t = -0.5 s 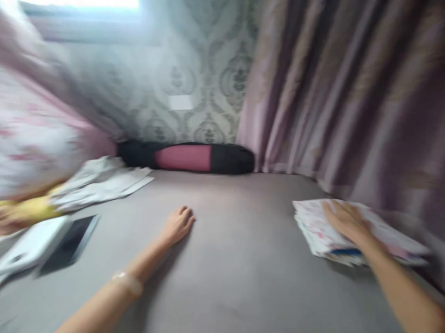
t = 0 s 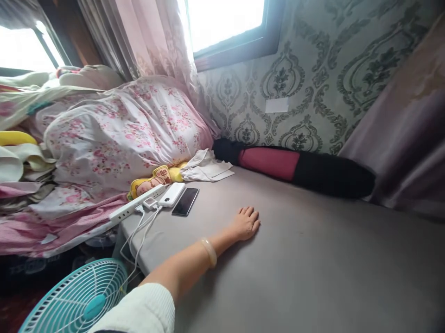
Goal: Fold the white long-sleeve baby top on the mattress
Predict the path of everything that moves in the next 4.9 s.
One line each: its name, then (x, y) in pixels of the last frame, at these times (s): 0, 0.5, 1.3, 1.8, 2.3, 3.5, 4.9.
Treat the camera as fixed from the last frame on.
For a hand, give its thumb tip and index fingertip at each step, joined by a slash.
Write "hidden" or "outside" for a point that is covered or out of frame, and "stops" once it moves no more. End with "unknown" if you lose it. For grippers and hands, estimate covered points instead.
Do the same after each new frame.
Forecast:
white long-sleeve baby top: (200, 166) (200, 166) (200, 166) hidden hidden (279, 201) (302, 232)
left hand: (261, 223)/(259, 215) (262, 224)/(259, 218) (188, 173)/(185, 171) unknown

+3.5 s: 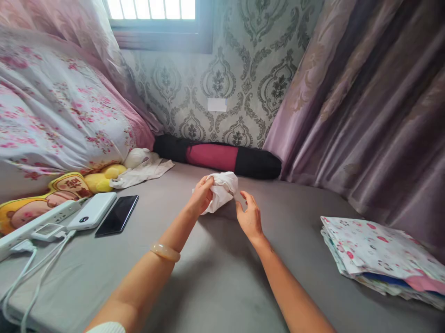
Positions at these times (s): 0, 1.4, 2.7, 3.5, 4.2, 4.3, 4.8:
white long-sleeve baby top: (221, 190) (240, 211) (235, 210) (244, 188) (248, 181) (246, 183) (229, 220)
left hand: (216, 177)/(214, 179) (234, 188)/(229, 190) (207, 163)/(205, 163) (217, 144)/(215, 146) (210, 140)/(215, 140) (205, 141)/(210, 139) (168, 143)/(169, 139)
right hand: (239, 202)/(239, 193) (248, 201)/(245, 197) (307, 188)/(295, 182) (290, 159)/(288, 162) (301, 153)/(295, 154) (298, 158)/(295, 158) (310, 172)/(310, 175)

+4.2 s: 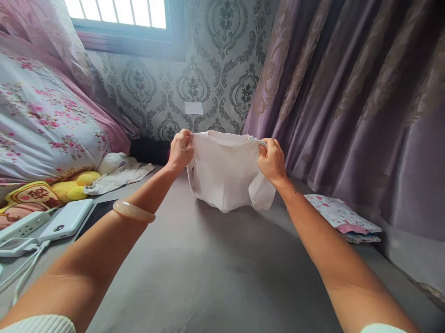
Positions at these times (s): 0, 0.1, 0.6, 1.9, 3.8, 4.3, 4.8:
white long-sleeve baby top: (225, 170) (223, 172) (209, 197) (209, 224) (211, 219) (209, 223) (211, 217)
left hand: (190, 137)/(194, 137) (186, 138)/(190, 137) (157, 137)/(156, 135) (194, 184)/(195, 185) (154, 186)/(152, 183) (186, 187)/(188, 186) (180, 196)/(176, 201)
right hand: (261, 144)/(258, 145) (258, 147)/(257, 147) (258, 151)/(262, 155) (232, 189)/(232, 191) (274, 202)/(272, 204) (237, 190)/(236, 191) (246, 199)/(246, 203)

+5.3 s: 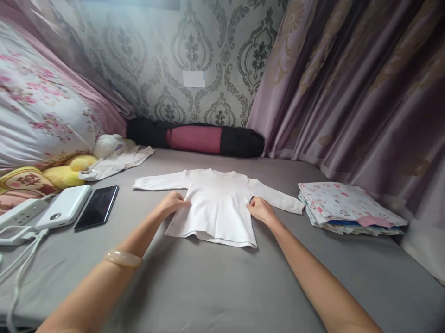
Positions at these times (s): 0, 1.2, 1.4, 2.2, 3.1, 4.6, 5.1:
left hand: (191, 203)/(182, 206) (181, 214)/(170, 218) (188, 196)/(182, 200) (194, 184)/(186, 187) (200, 191)/(200, 188) (244, 225)/(235, 207) (246, 226)/(235, 209)
right hand: (248, 205)/(250, 209) (253, 234)/(247, 225) (250, 230)/(248, 227) (212, 212)/(215, 200) (229, 220)/(221, 213) (226, 186)/(232, 181) (228, 180)/(233, 177)

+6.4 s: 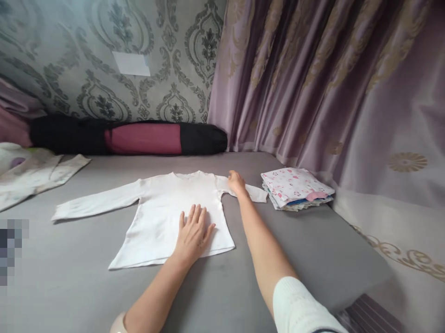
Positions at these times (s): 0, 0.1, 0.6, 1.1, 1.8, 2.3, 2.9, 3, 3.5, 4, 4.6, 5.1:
left hand: (213, 226)/(207, 212) (219, 230)/(214, 214) (221, 228)/(219, 219) (214, 194)/(216, 191) (221, 191)/(217, 182) (218, 189)/(216, 179) (178, 185)/(180, 190) (181, 186)/(178, 187) (179, 188)/(179, 186) (176, 192)/(175, 188) stops
right hand: (231, 179)/(230, 174) (243, 183)/(240, 178) (253, 187)/(251, 186) (250, 183)/(246, 181) (239, 164)/(237, 167) (219, 166)/(216, 168) (201, 180)/(197, 177) (206, 177)/(200, 175) (228, 173)/(222, 170) (191, 188)/(198, 180) (194, 185)/(204, 177) (199, 185)/(209, 178)

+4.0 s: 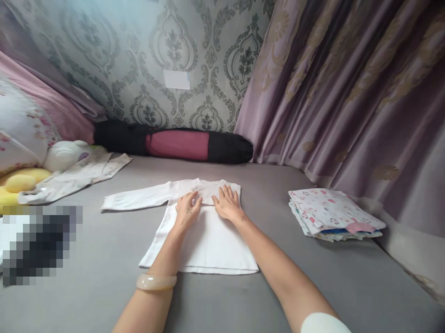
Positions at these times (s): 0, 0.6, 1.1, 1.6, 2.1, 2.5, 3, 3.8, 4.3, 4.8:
left hand: (200, 199)/(199, 193) (199, 202)/(197, 194) (198, 201)/(198, 193) (197, 202)/(197, 193) (197, 201)/(199, 197) (198, 205)/(198, 199) (194, 203)/(196, 198) (193, 203)/(196, 202) (182, 198)/(186, 191) (183, 198)/(188, 192)
right hand: (214, 196)/(221, 188) (218, 193)/(227, 186) (222, 194)/(231, 188) (226, 193)/(235, 186) (216, 190)/(220, 182) (215, 190)/(219, 183) (216, 189)/(221, 181) (200, 190)/(209, 182) (188, 188)/(194, 179) (191, 187)/(195, 180)

